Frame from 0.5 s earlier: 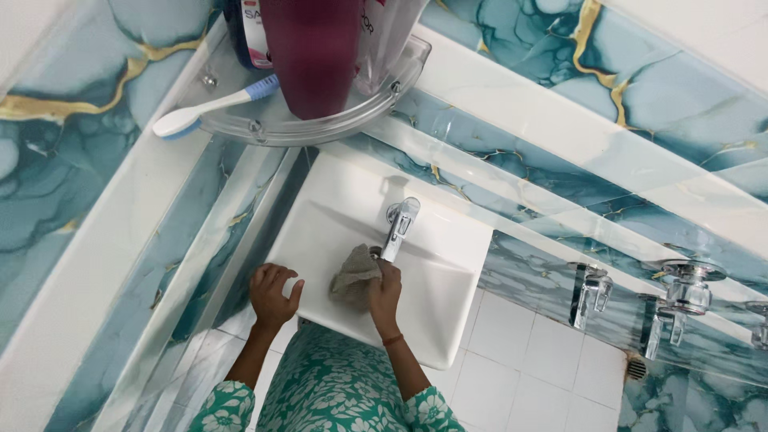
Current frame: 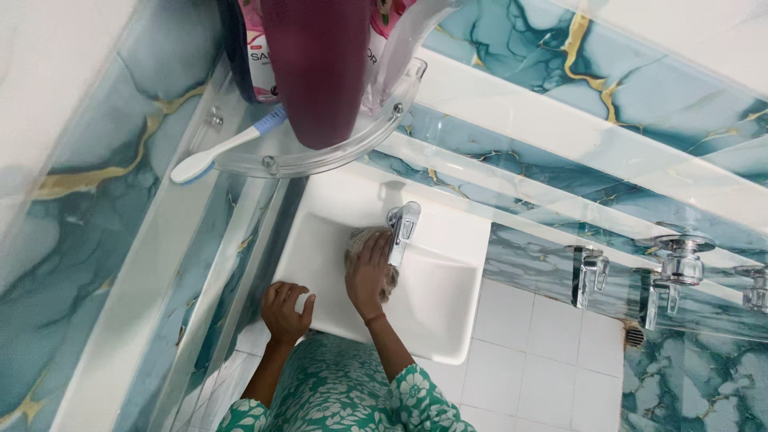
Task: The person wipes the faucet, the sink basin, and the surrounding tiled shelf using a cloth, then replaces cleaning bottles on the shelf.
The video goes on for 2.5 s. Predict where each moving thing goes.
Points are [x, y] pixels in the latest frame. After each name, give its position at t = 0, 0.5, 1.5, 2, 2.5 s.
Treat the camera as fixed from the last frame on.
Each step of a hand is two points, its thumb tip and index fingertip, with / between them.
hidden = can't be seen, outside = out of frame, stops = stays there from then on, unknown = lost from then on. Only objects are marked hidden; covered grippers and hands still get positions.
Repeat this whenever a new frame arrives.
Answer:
grey cleaning cloth: [370, 262] [371, 248] [429, 251] [409, 234] [429, 247]
right hand: [352, 254]/[375, 233] [347, 228]/[380, 208] [448, 240]/[443, 238] [404, 207]/[397, 196] [427, 249]/[437, 234]

